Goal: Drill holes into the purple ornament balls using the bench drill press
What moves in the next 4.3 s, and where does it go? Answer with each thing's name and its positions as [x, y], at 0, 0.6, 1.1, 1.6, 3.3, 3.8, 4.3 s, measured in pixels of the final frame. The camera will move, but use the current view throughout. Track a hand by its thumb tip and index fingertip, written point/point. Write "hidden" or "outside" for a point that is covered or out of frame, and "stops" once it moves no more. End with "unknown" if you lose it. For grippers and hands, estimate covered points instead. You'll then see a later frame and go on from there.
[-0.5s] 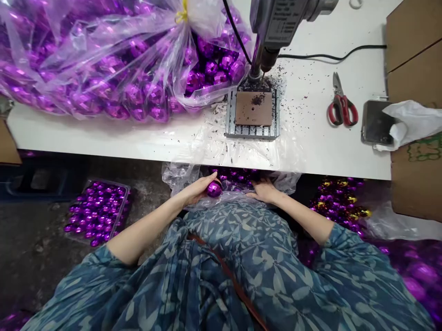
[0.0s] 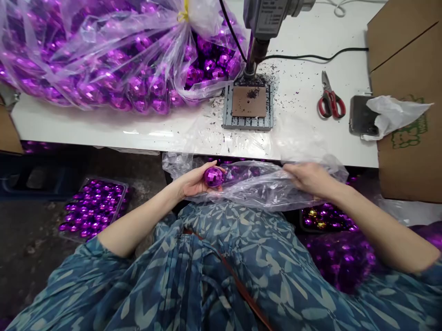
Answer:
shiny purple ornament ball: [214, 177] [210, 179] [190, 154] [223, 156] [251, 91] [252, 96] [252, 97]
left hand: [217, 163]/[225, 172] [213, 161]/[222, 168] [200, 134]/[196, 153] [228, 135]/[233, 156] [252, 95]/[249, 83] [255, 107]/[252, 86] [256, 107]/[251, 88]

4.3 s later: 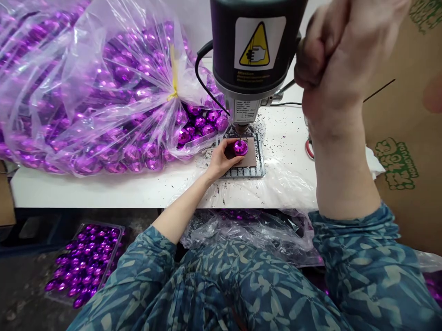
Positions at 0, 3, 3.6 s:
left hand: [244, 157]/[238, 141] [189, 141]/[199, 137] [190, 129]/[202, 126]
right hand: outside/[327, 43] outside/[313, 22] unknown

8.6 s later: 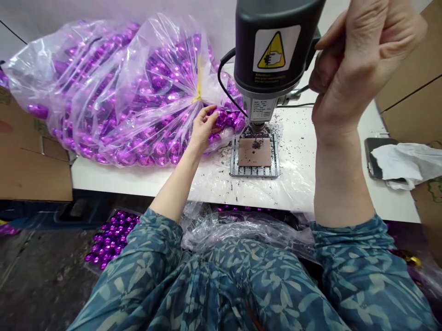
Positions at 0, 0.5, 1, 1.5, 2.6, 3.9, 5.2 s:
shiny purple ornament ball: [218, 118] [237, 139] [248, 143] [255, 147] [255, 148] hidden hidden
drill press feed lever with red knob: [309, 86] [308, 89] [309, 90] [309, 90] [302, 106] [305, 94] [309, 91]
left hand: [218, 113]/[218, 106] [235, 137]/[234, 131] [250, 150]/[242, 137] [257, 156]/[250, 141] [260, 157]/[251, 142] [242, 224]/[257, 221] [214, 122]/[228, 129]
right hand: outside/[317, 40] outside/[318, 44] outside/[315, 54] outside/[310, 55] [326, 107]/[293, 123] outside/[332, 54] outside/[319, 48]

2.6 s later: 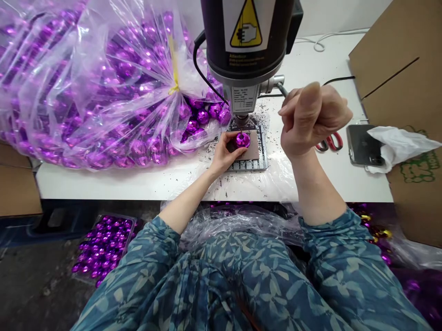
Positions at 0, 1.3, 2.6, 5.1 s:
drill press feed lever with red knob: [285, 93] [287, 78] [291, 74] hidden
open clear plastic bag: [239, 221] [235, 220] [209, 200] [209, 200]
left hand: [247, 150]/[238, 134] [234, 218]/[249, 214] [195, 115]/[212, 122] [262, 146]/[250, 145]

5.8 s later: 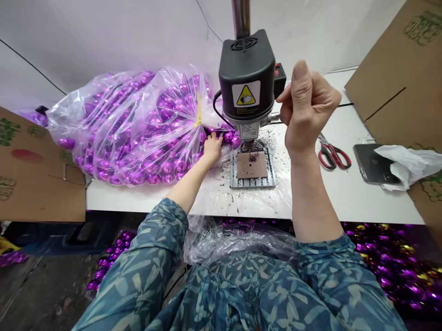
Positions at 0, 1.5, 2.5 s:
shiny purple ornament ball: hidden [243, 156] [250, 161]
left hand: [218, 146]/[223, 139] [244, 157]/[241, 149] [255, 169]/[248, 155]
right hand: [306, 60]/[280, 102] [306, 68]/[280, 104] [301, 74]/[277, 100]

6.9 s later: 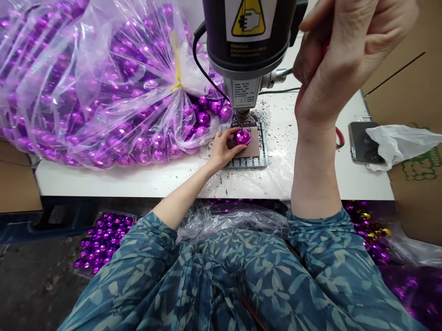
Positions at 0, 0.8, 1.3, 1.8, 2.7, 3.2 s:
shiny purple ornament ball: [243, 138] [242, 138] [243, 171] hidden hidden hidden
shiny purple ornament ball: [204, 120] [204, 120] [204, 120] [204, 120] [229, 133] [238, 136]
drill press feed lever with red knob: hidden [285, 93] [295, 61] [295, 62] [295, 64] hidden
left hand: [245, 147]/[240, 130] [246, 146]/[240, 131] [249, 179]/[243, 165] [215, 135]/[220, 134] [228, 130]/[227, 124] [239, 141]/[235, 128]

